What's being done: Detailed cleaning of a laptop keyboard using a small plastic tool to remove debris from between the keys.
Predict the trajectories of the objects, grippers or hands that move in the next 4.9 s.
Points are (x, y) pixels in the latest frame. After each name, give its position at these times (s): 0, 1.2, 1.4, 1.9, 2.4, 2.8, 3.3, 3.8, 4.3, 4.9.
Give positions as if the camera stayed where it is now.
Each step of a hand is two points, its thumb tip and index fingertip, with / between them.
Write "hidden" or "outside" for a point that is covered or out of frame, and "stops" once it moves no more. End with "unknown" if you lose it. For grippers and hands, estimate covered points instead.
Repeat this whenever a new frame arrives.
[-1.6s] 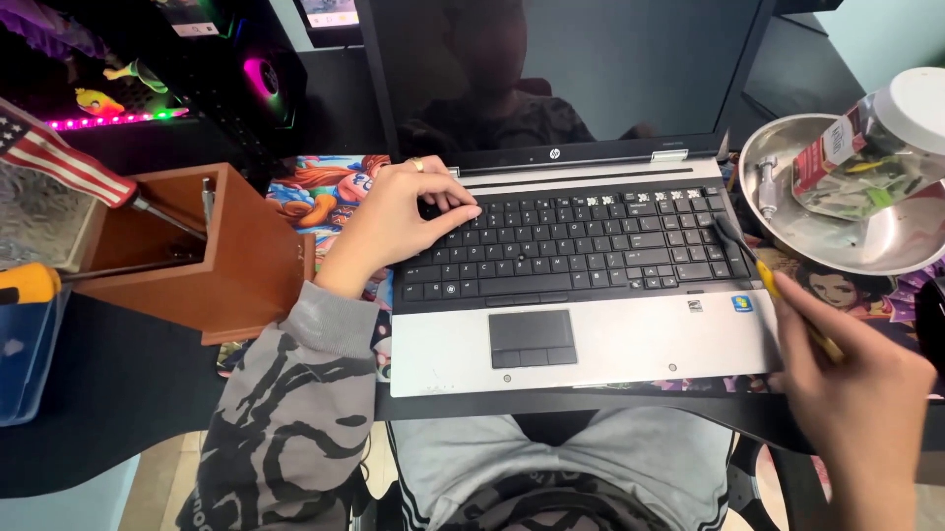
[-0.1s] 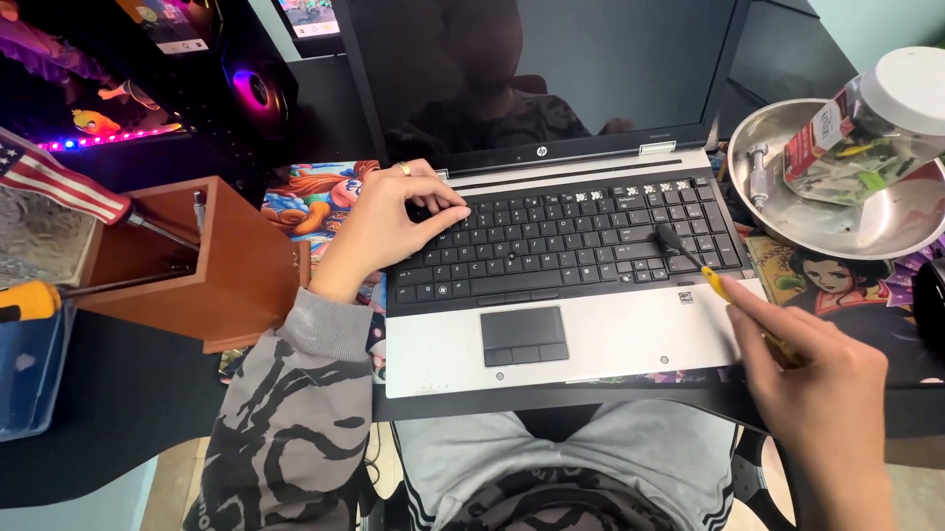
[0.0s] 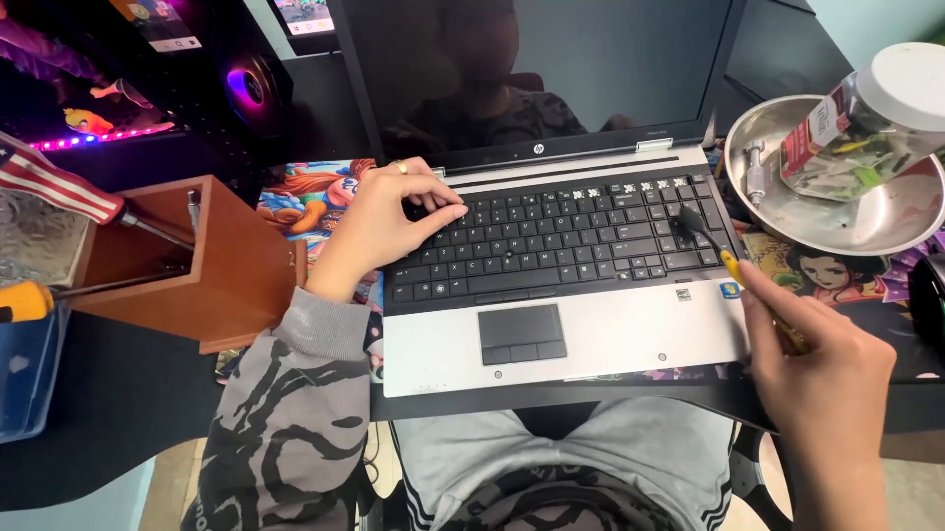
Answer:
small yellow-handled brush with black head: (738, 274) (696, 292) (697, 305) (722, 316) (744, 298) (776, 306) (747, 291) (690, 272) (670, 281) (662, 279)
right hand: (749, 294)/(746, 266) (715, 319)/(700, 286) (719, 332)/(701, 297) (741, 340)/(727, 308) (758, 325)/(749, 292) (791, 326)/(786, 295) (760, 317)/(756, 285) (708, 299)/(694, 266) (694, 304)/(675, 269) (687, 303)/(665, 274)

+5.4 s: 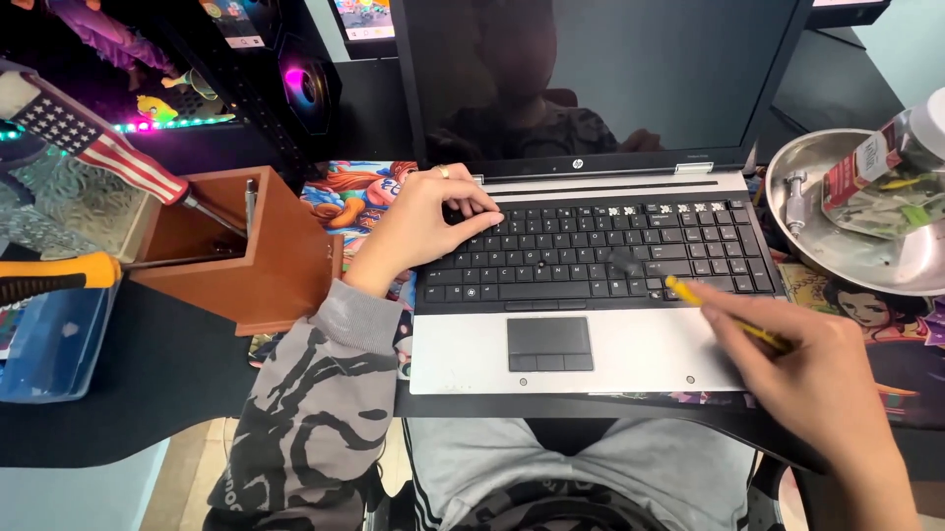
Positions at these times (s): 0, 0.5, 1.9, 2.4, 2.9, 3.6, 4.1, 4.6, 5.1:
small yellow-handled brush with black head: (691, 296) (688, 280) (665, 261) (647, 281) (641, 287) (635, 261) (626, 260) (618, 257) (610, 259)
right hand: (719, 325)/(698, 291) (711, 305)/(689, 276) (687, 286)/(664, 256) (674, 302)/(646, 273) (669, 303)/(642, 281) (659, 270)/(625, 253) (647, 269)/(619, 247) (641, 267)/(613, 245) (632, 265)/(601, 248)

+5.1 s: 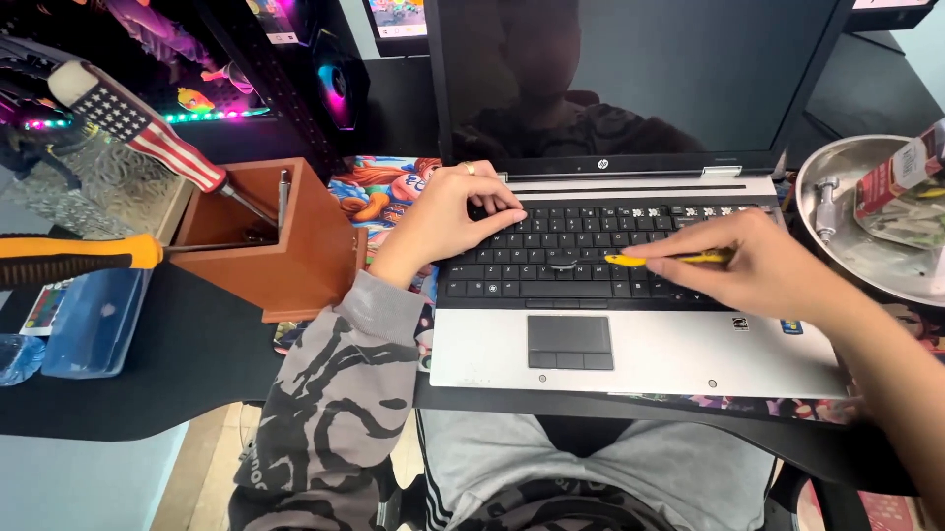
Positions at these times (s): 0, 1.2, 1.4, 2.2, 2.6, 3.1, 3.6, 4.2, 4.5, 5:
small yellow-handled brush with black head: (633, 260) (609, 246) (607, 246) (610, 250) (616, 257) (609, 271) (614, 284) (617, 290) (630, 298) (661, 282)
right hand: (655, 266)/(624, 248) (629, 258)/(601, 240) (627, 258)/(599, 240) (632, 262)/(601, 247) (635, 265)/(606, 248) (632, 285)/(598, 268) (637, 294)/(600, 277) (644, 297)/(606, 282) (655, 300)/(616, 289) (686, 289)/(646, 274)

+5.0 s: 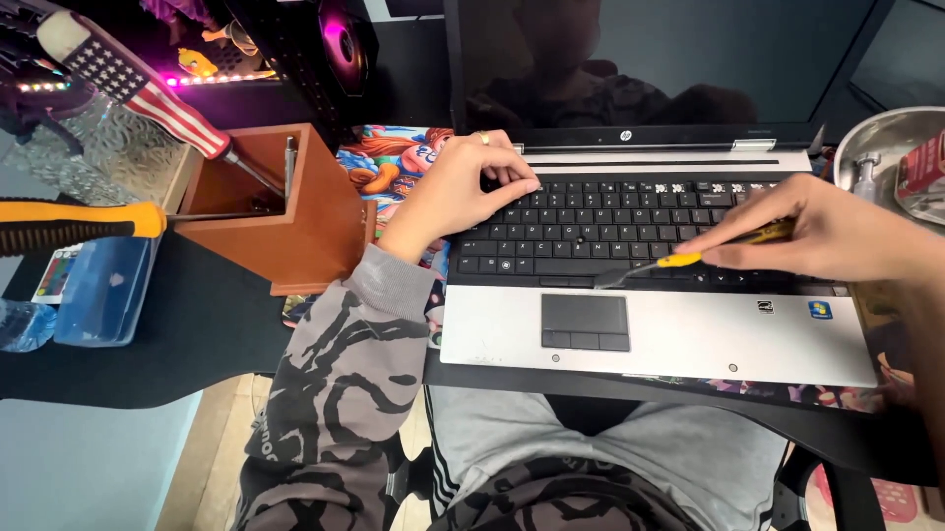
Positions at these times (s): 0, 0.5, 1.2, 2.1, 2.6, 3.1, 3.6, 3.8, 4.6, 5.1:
small yellow-handled brush with black head: (685, 260) (636, 332) (657, 305) (676, 288) (690, 283) (706, 297) (700, 296) (682, 292) (632, 289) (644, 268)
right hand: (711, 267)/(669, 251) (659, 326)/(617, 324) (678, 305)/(633, 301) (713, 299)/(667, 291) (731, 298)/(682, 288) (736, 297)/(689, 291) (735, 290)/(688, 282) (715, 288)/(667, 281) (659, 299)/(620, 290) (668, 283)/(629, 263)

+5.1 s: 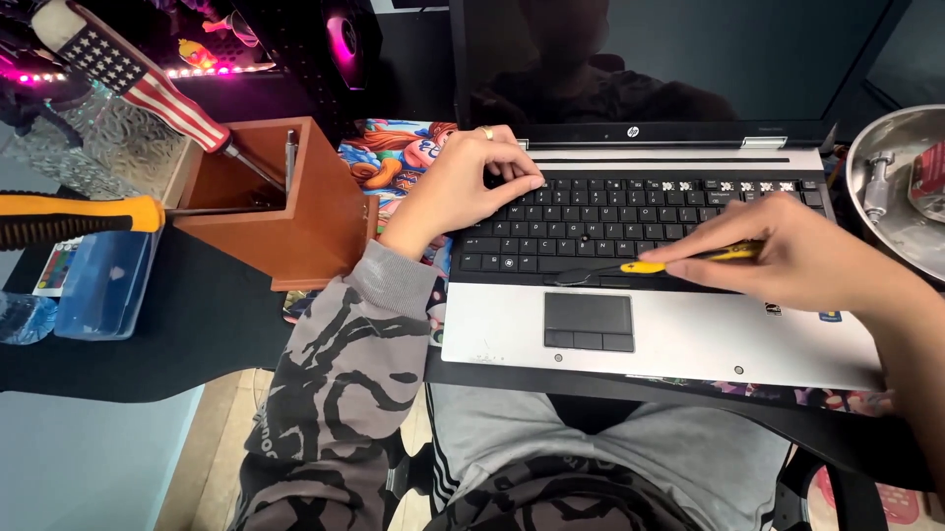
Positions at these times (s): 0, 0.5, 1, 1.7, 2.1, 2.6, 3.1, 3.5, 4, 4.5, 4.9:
small yellow-handled brush with black head: (650, 267) (615, 260) (618, 249) (615, 205) (610, 217) (613, 202) (615, 196) (617, 196) (612, 202) (607, 212) (602, 215)
left hand: (540, 180)/(539, 187) (541, 180)/(540, 185) (542, 179)/(541, 185) (507, 127)/(491, 151) (475, 107)/(460, 118) (468, 103)/(455, 135) (517, 143)/(480, 117) (511, 139)/(475, 123) (510, 137)/(469, 126) stops
right hand: (674, 282)/(635, 261) (639, 271)/(607, 249) (643, 259)/(612, 238) (638, 218)/(606, 200) (634, 227)/(603, 207) (637, 217)/(608, 194) (636, 215)/(607, 194) (636, 216)/(607, 196) (632, 221)/(599, 202) (629, 231)/(596, 210) (629, 229)/(594, 208)

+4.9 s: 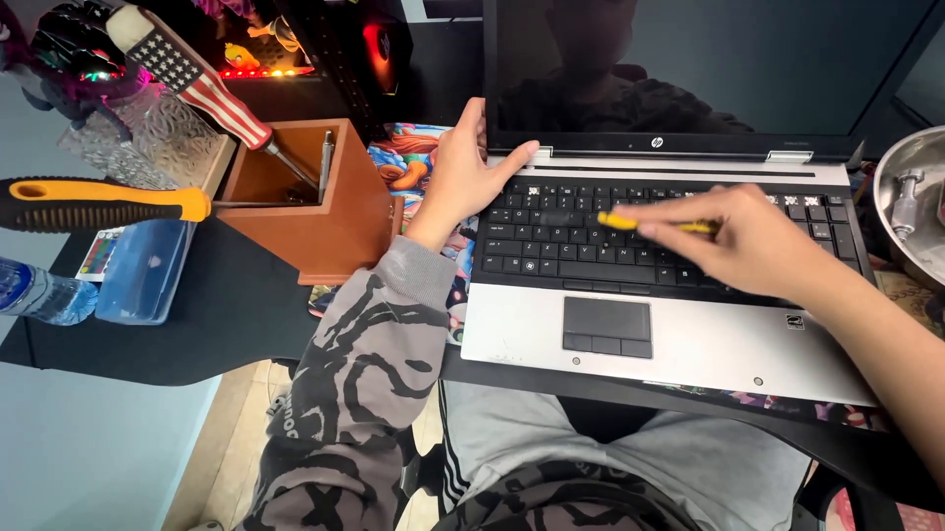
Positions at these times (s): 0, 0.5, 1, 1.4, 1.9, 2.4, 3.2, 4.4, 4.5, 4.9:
small yellow-handled brush with black head: (625, 221) (623, 222) (616, 217) (613, 218) (617, 213) (609, 237) (598, 237) (612, 202) stops
right hand: (651, 235)/(616, 214) (648, 240)/(610, 220) (641, 238)/(603, 216) (642, 233)/(602, 205) (641, 235)/(598, 210) (639, 253)/(593, 233) (627, 244)/(585, 232) (639, 216)/(601, 191) (635, 216)/(598, 191) (642, 211)/(601, 198)

